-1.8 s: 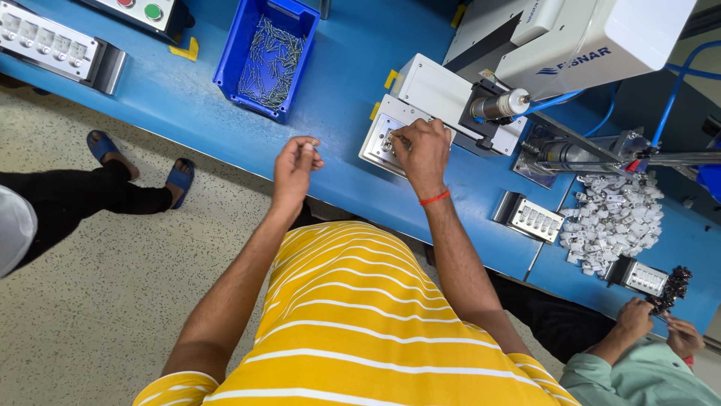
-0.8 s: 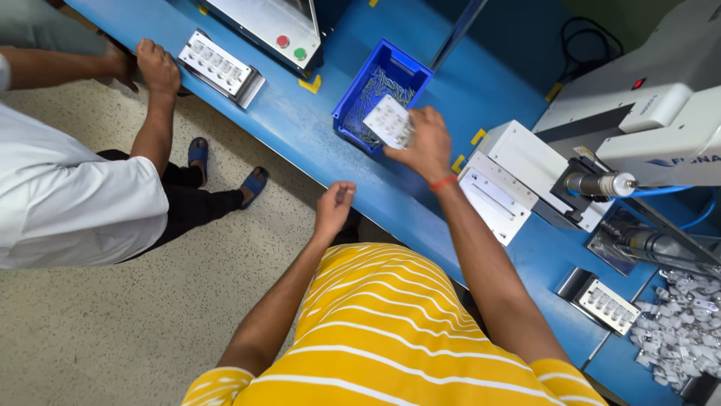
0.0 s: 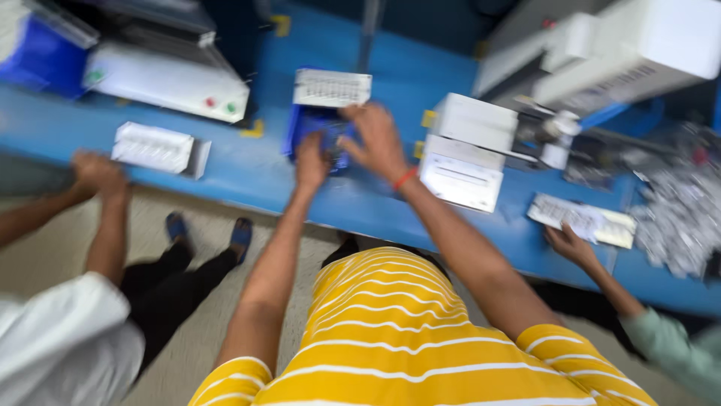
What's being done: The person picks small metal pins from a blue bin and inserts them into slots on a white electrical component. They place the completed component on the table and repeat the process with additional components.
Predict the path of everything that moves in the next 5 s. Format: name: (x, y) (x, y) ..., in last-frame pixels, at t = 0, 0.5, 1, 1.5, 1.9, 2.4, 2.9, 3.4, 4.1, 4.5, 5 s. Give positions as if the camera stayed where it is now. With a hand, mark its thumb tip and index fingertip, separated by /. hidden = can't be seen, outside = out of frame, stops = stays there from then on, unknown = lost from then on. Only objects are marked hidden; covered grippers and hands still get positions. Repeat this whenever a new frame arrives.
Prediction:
five-slot metal tray with white components: (558, 213) (558, 213) (538, 196) (486, 203) (432, 170) (444, 167) stops
handful of small metal pins: hidden (299, 130) (289, 132) (268, 121) (268, 119) (311, 168) (366, 234) (357, 213) (362, 187) (368, 183) (377, 191)
left hand: (322, 153)/(318, 130) (304, 129)/(303, 125) (287, 115)/(295, 111) (264, 100)/(268, 104) (261, 106)/(269, 109) (301, 160)/(311, 168) (361, 218)/(368, 228) (344, 204)/(352, 201) (355, 184)/(365, 181) (359, 178)/(368, 177) (381, 187)/(379, 180)
right hand: (337, 144)/(341, 112) (502, 229)/(506, 222) (522, 206)/(528, 178) (478, 221)/(489, 179) (422, 190)/(427, 146) (436, 186)/(457, 148) (515, 74)/(527, 55) (514, 102)/(525, 83) (441, 217)/(464, 193) (441, 216)/(464, 191) (437, 242)/(435, 230)

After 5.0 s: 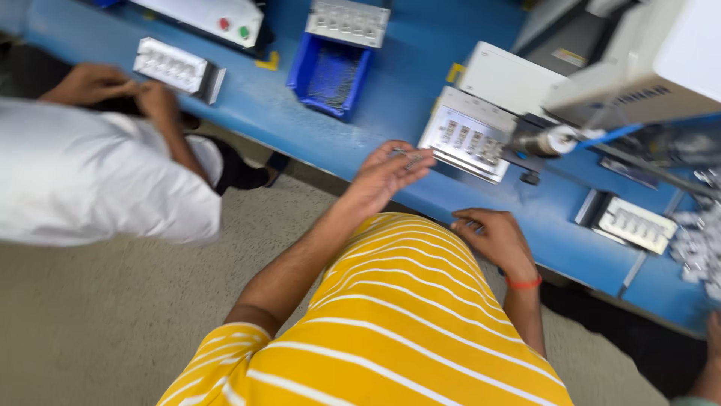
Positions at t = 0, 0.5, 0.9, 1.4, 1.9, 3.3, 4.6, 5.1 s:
handful of small metal pins: (404, 157) (425, 186) (424, 198) (429, 200) (417, 195) (413, 178) (419, 180) (406, 177)
left hand: (409, 152)/(410, 147) (437, 190)/(436, 182) (437, 201)/(434, 192) (441, 205)/(439, 195) (432, 198)/(424, 190) (420, 184)/(404, 175) (412, 178)/(420, 177) (404, 172)/(412, 180)
right hand: (458, 227)/(460, 216) (433, 205)/(436, 186) (436, 211)/(438, 206) (440, 213)/(442, 208) (432, 206)/(432, 196) (426, 184)/(430, 178) (422, 181)/(425, 178) (407, 168)/(413, 166)

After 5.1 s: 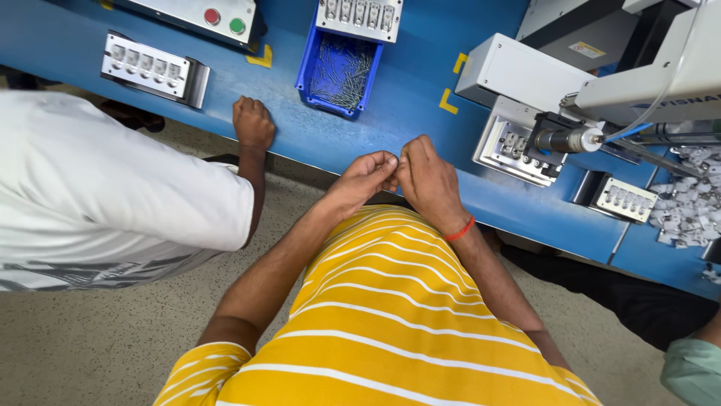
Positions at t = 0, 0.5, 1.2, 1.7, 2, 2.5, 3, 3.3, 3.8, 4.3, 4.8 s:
handful of small metal pins: (397, 165) (368, 170) hidden hidden hidden hidden hidden (418, 183) (452, 176) (469, 175) (459, 165)
left hand: (392, 158)/(400, 166) (367, 156)/(369, 157) (363, 201)/(360, 210) (365, 218)/(355, 227) (352, 214)/(343, 221) (377, 194)/(357, 197) (410, 183)/(412, 188) (422, 187)/(429, 187) (449, 181)/(453, 183) (464, 175)/(469, 178) (466, 167)/(475, 166)
right hand: (400, 157)/(405, 154) (372, 104)/(383, 104) (447, 243)/(445, 243) (448, 255)/(445, 247) (441, 258)/(455, 245) (505, 267)/(515, 280) (521, 233)/(526, 235) (481, 199)/(484, 193) (473, 191)/(479, 177) (482, 181)/(491, 172) (511, 158)/(519, 153)

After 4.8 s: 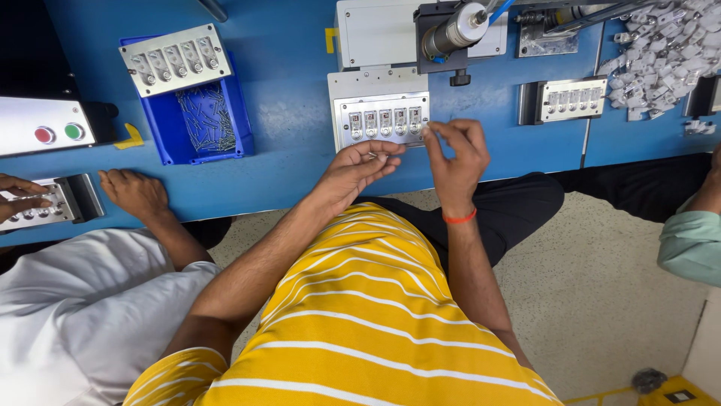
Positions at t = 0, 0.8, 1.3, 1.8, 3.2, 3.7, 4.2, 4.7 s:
handful of small metal pins: (376, 156) (373, 157) (376, 152) (354, 137) (369, 164) (374, 158) (362, 142) (363, 143)
left hand: (384, 157)/(395, 149) (379, 160)/(392, 141) (379, 157)/(391, 133) (360, 139)/(364, 133) (374, 172)/(374, 142) (376, 165)/(374, 147) (366, 149)/(368, 141) (367, 157)/(366, 145)
right hand: (423, 133)/(429, 126) (409, 137)/(416, 117) (387, 162)/(388, 146) (417, 140)/(423, 129) (373, 174)/(379, 162) (383, 163)/(386, 157) (402, 132)/(405, 130) (396, 120)/(401, 114)

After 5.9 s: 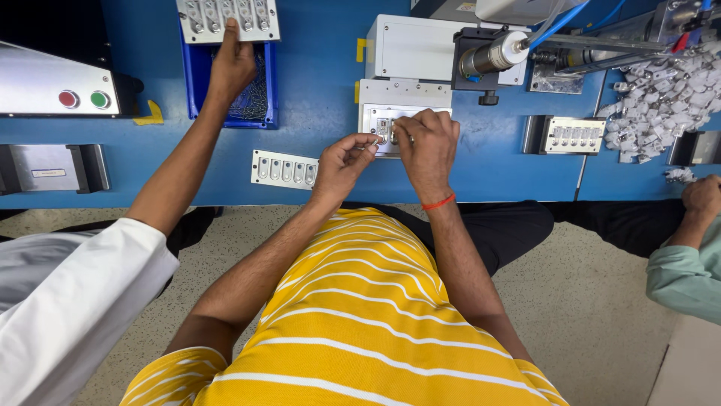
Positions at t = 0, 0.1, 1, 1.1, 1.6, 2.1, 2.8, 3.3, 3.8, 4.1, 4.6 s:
five-slot metal tray with white components: (408, 132) (408, 132) (408, 132) (408, 132) (408, 133) (284, 85) (214, 68) stops
five-slot metal plate: (287, 170) (287, 170) (287, 170) (287, 170) (287, 170) (287, 170) (293, 166) (280, 162) (289, 156) (309, 165) (346, 166)
left hand: (376, 150)/(380, 143) (375, 151)/(379, 142) (363, 141)/(365, 131) (357, 138)/(360, 132) (354, 139)/(357, 132) (325, 154)/(327, 146) (308, 162)/(308, 157) (312, 171)/(314, 148) (283, 169)/(305, 141) (296, 174)/(312, 143) (336, 181)/(336, 152)
right hand: (395, 131)/(400, 122) (397, 131)/(402, 123) (392, 137)/(395, 129) (389, 135)/(392, 127) (397, 166)/(403, 108) (298, 120)/(288, 64) (269, 152)/(264, 114) unknown

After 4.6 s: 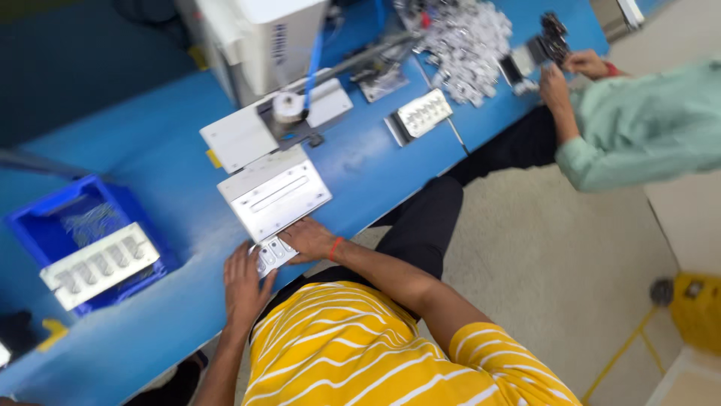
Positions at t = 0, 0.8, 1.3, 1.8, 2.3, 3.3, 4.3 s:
five-slot metal tray with white components: (425, 113) (424, 106) (391, 147) (270, 204) (270, 202) (261, 198) (261, 198)
five-slot metal plate: (274, 254) (417, 150) (417, 150) (417, 150) (417, 150) hidden hidden
left hand: (274, 271)/(257, 249) (256, 257)/(255, 250) (238, 241)/(234, 229) (233, 233)/(232, 221) (246, 234)/(241, 221) (238, 234)/(231, 222) (133, 267)/(133, 267)
right hand: (293, 263)/(282, 234) (422, 112)/(416, 118) (400, 155)/(397, 162) (280, 211)/(278, 204) (340, 197)/(338, 195) (253, 26)/(244, 26) (319, 177)/(326, 161)

